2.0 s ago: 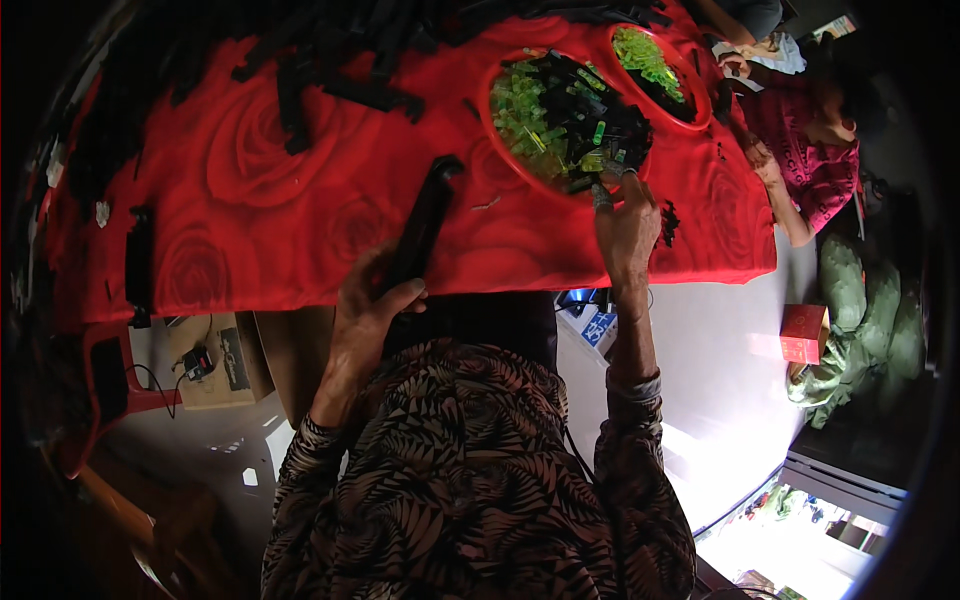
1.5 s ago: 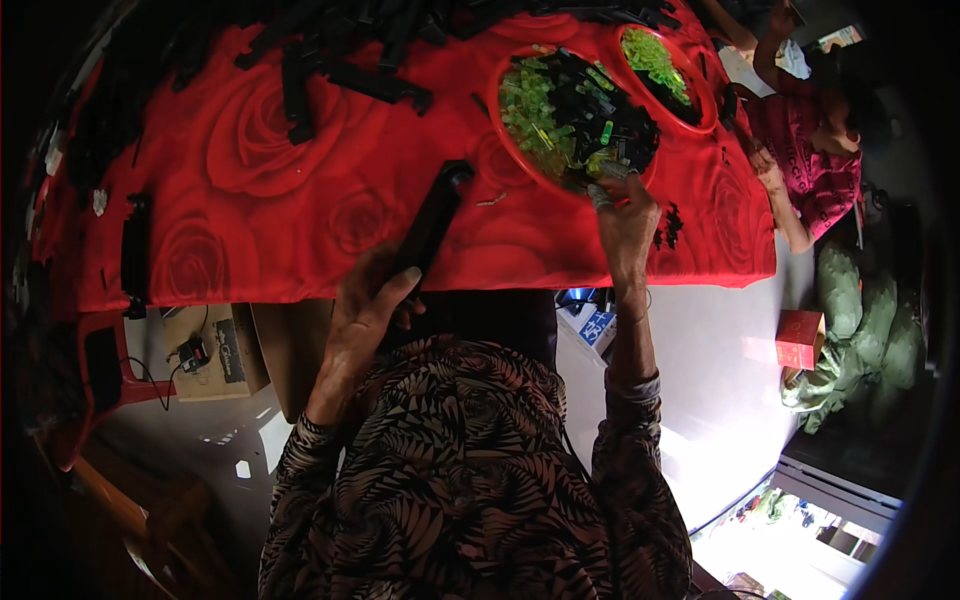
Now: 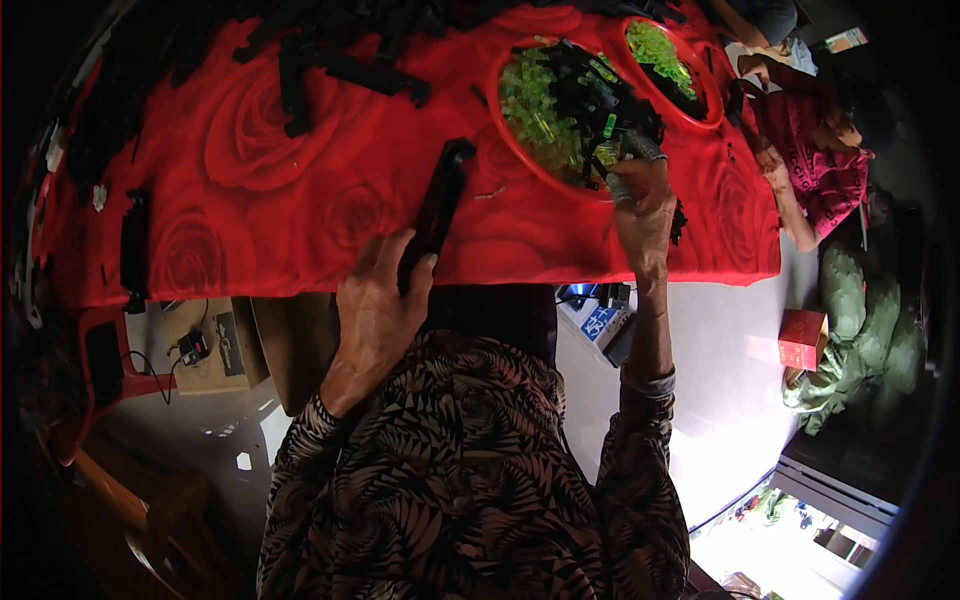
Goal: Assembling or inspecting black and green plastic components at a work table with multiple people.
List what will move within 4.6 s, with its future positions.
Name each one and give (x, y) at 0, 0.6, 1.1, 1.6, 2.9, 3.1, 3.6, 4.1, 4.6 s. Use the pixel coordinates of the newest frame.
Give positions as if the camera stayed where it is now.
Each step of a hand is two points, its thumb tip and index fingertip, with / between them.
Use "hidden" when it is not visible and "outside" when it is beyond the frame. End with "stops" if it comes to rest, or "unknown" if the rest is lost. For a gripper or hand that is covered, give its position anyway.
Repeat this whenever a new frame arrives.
long black plastic housing: (435, 213) (422, 191) (405, 209) (405, 209) (405, 209) (407, 218) (422, 288) stops
small flat black strip: hidden (528, 206) (461, 284) (453, 270) (502, 216) (494, 206) (443, 290) (434, 304) (433, 308)
left hand: (423, 258)/(410, 231) (395, 239)/(384, 221) (449, 277)/(460, 292) (444, 284)/(445, 275) (417, 252)/(371, 219) (408, 264)/(380, 236) (422, 334)/(421, 315) (425, 333)/(428, 306) (424, 332)/(430, 306)
right hand: (618, 187)/(626, 168) (558, 220)/(556, 170) (485, 312)/(461, 295) (486, 275)/(497, 212) (530, 212)/(535, 160) (523, 200)/(522, 146) (466, 271)/(448, 220) (455, 279)/(431, 231) (457, 279)/(431, 234)

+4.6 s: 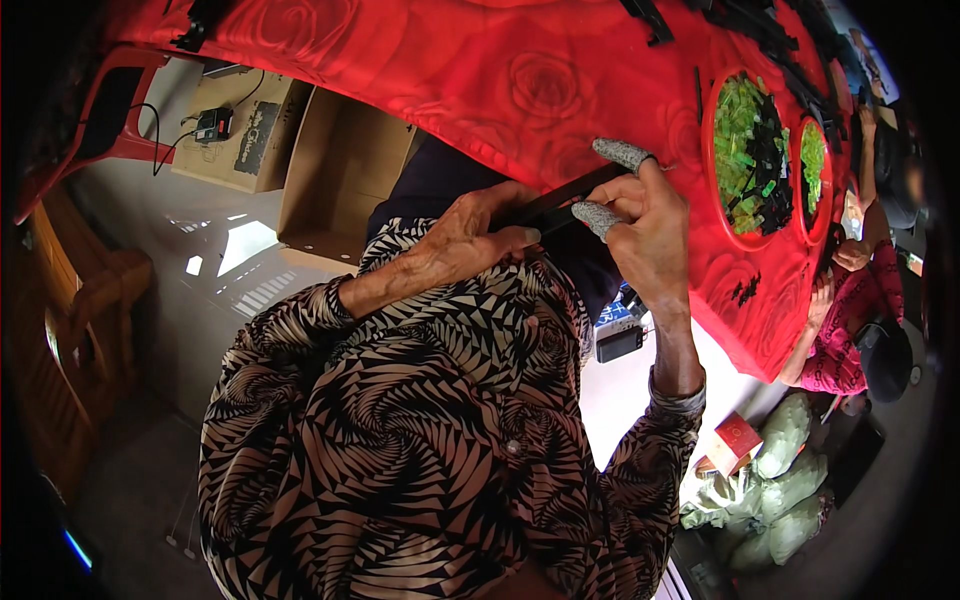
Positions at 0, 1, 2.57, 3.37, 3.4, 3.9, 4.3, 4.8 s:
left hand: (533, 238)/(543, 215) (533, 222)/(531, 207) (534, 210)/(530, 205) (528, 227)/(553, 204) (528, 226)/(552, 204) (531, 220)/(550, 204) (541, 211)/(540, 204) (539, 209)/(538, 199)
right hand: (596, 211)/(603, 156) (586, 224)/(594, 165) (574, 215)/(583, 178) (598, 228)/(608, 170) (598, 229)/(607, 170) (595, 235)/(602, 173) (590, 224)/(600, 176) (582, 222)/(594, 194)

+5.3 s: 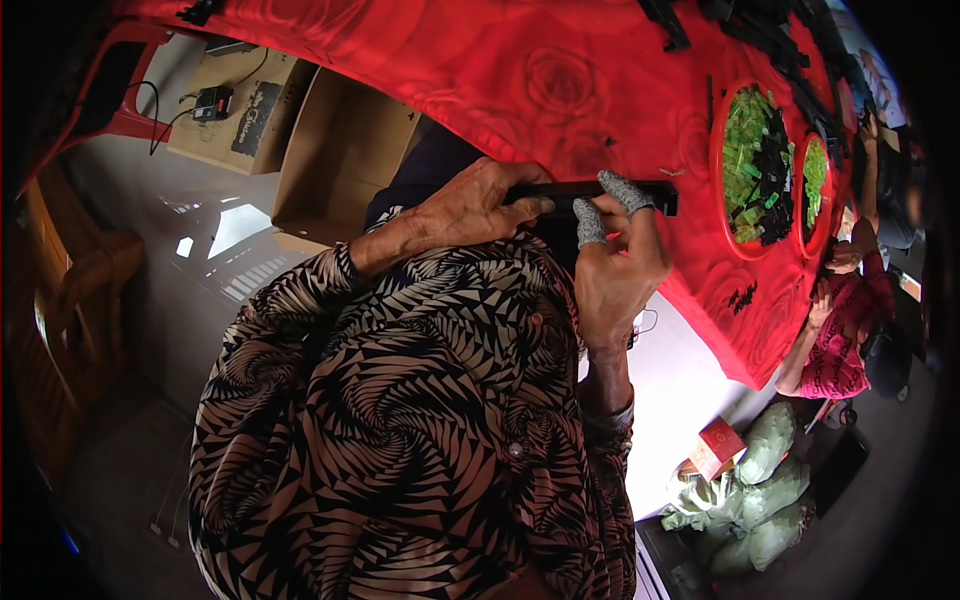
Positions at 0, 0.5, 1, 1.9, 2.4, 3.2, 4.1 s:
long black plastic housing: (578, 193) (576, 199) (574, 200) (575, 200) (575, 201) (582, 197) (601, 196)
left hand: (545, 209)/(546, 201) (524, 221)/(548, 202) (523, 219)/(548, 205) (528, 216)/(548, 205) (528, 224)/(554, 204) (550, 213)/(540, 200) (552, 208)/(550, 210)
right hand: (588, 213)/(603, 188) (608, 224)/(623, 199) (602, 218)/(617, 197) (599, 231)/(612, 191) (594, 228)/(606, 189) (590, 228)/(601, 193) (615, 210)/(678, 172)

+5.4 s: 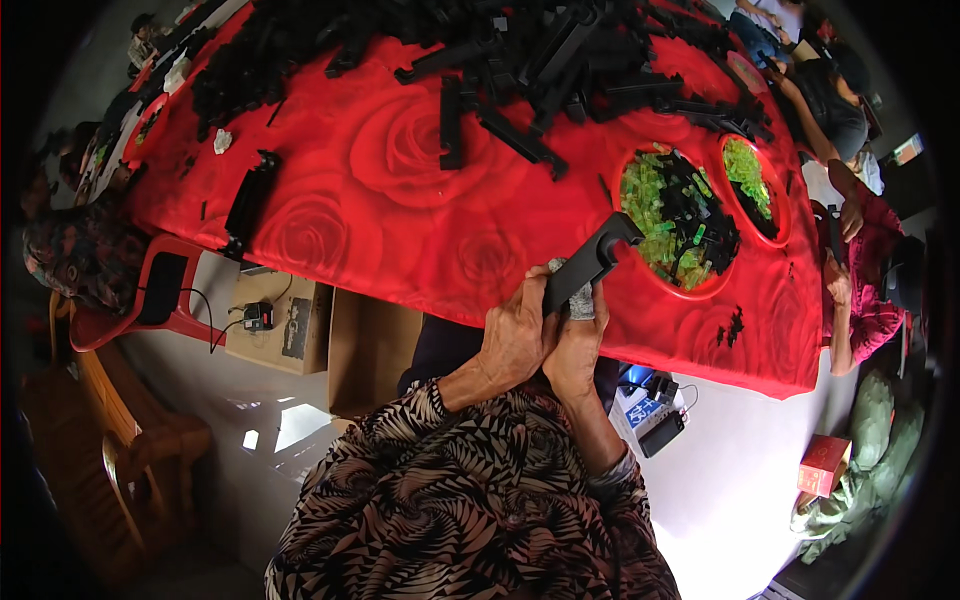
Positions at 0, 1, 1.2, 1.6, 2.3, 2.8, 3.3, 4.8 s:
long black plastic housing: (578, 270) (544, 240) (560, 256) (552, 309) (545, 329) (535, 311) (515, 316) (474, 339)
left hand: (551, 311)/(540, 265) (533, 265)/(525, 281) (533, 281)/(523, 294) (541, 322)/(526, 307) (521, 339)/(518, 333) (465, 282)/(468, 253) (465, 280)/(478, 282) (453, 300)/(448, 307)
right hand: (577, 283)/(559, 266) (572, 298)/(587, 267) (597, 297)/(632, 258) (595, 312)/(587, 286) (583, 343)/(576, 327) (594, 326)/(592, 314) (549, 338)/(559, 310) (531, 371)/(502, 332)

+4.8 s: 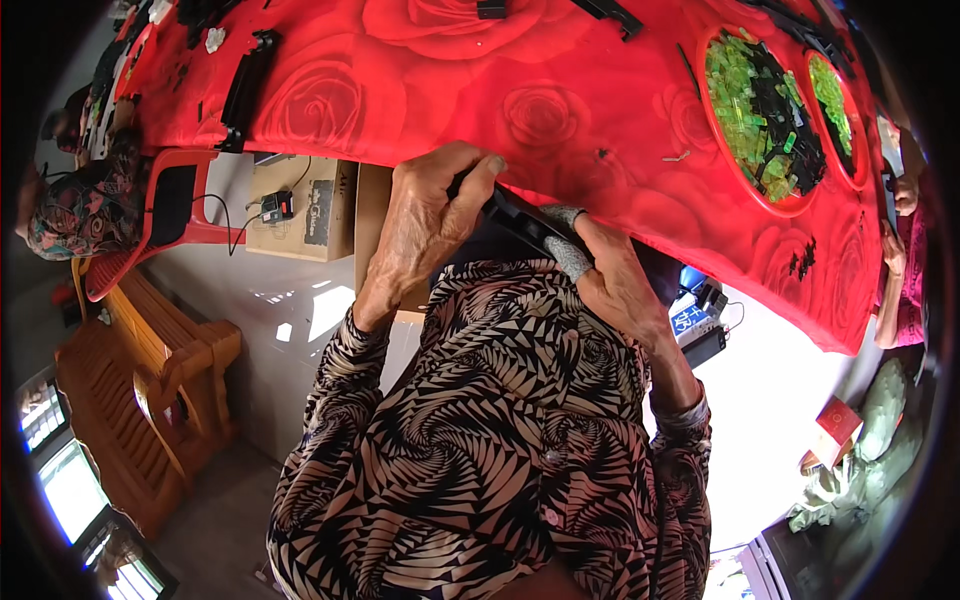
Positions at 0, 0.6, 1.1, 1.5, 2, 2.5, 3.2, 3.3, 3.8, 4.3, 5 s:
long black plastic housing: (521, 219) (535, 195) (524, 209) (538, 231) (565, 195) (569, 194) (572, 202) (567, 197) (303, 95) (249, 89) (247, 85)
left hand: (495, 168)/(489, 178) (508, 153)/(553, 152) (518, 127)/(559, 151) (547, 146)/(582, 153) (562, 208)/(575, 193) (562, 207)/(570, 190) (572, 219)/(573, 197) (564, 203)/(567, 188) (332, 113)/(296, 92) (279, 85)/(260, 80) (269, 89)/(248, 84)
right hand: (588, 263)/(556, 212) (550, 243)/(544, 218) (543, 260)/(543, 191) (551, 250)/(558, 186) (564, 248)/(568, 191) (570, 247)/(576, 193) (584, 232)/(605, 185) (585, 239)/(622, 184) (612, 235)/(616, 209) (613, 230)/(613, 206) (604, 232)/(604, 208)

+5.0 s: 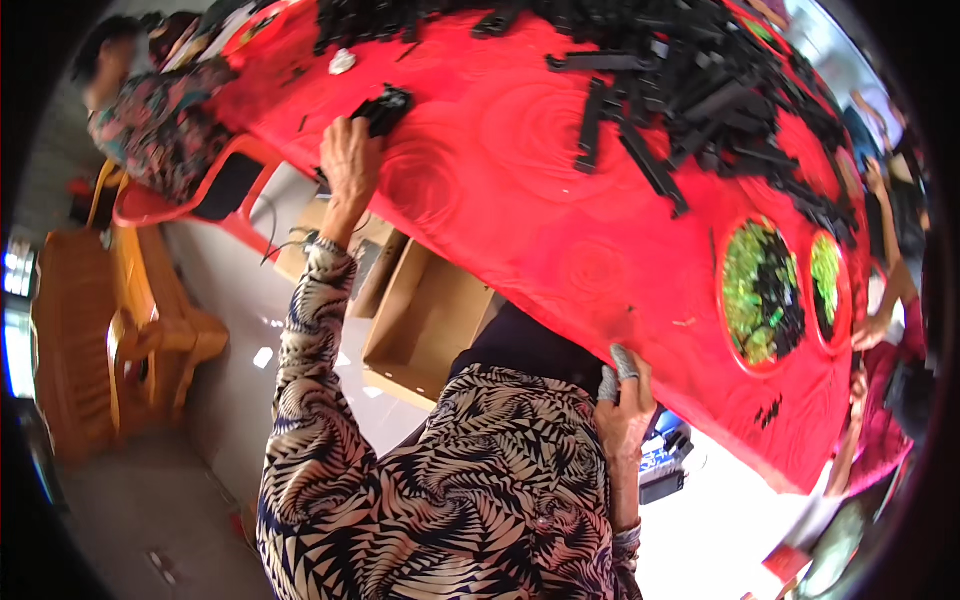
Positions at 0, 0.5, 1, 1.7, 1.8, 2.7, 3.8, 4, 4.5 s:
long black plastic housing: (590, 126) (590, 126) (569, 174) (603, 319) (604, 324) (609, 342) (614, 355) stops
left hand: (379, 141)/(366, 126) (606, 153)/(578, 108) (547, 176)/(565, 176) (569, 317)/(601, 342) (569, 321)/(601, 347) (572, 342)/(589, 357) (585, 354)/(599, 367) (589, 353)/(603, 369) (590, 352)/(607, 368)
right hand: (612, 369)/(619, 350) (605, 396)/(614, 361) (601, 397)/(611, 360) (626, 403)/(633, 365) (624, 404)/(632, 365) (763, 366)/(775, 358) (725, 344)/(736, 330) (725, 346)/(736, 333) (725, 346)/(734, 338)

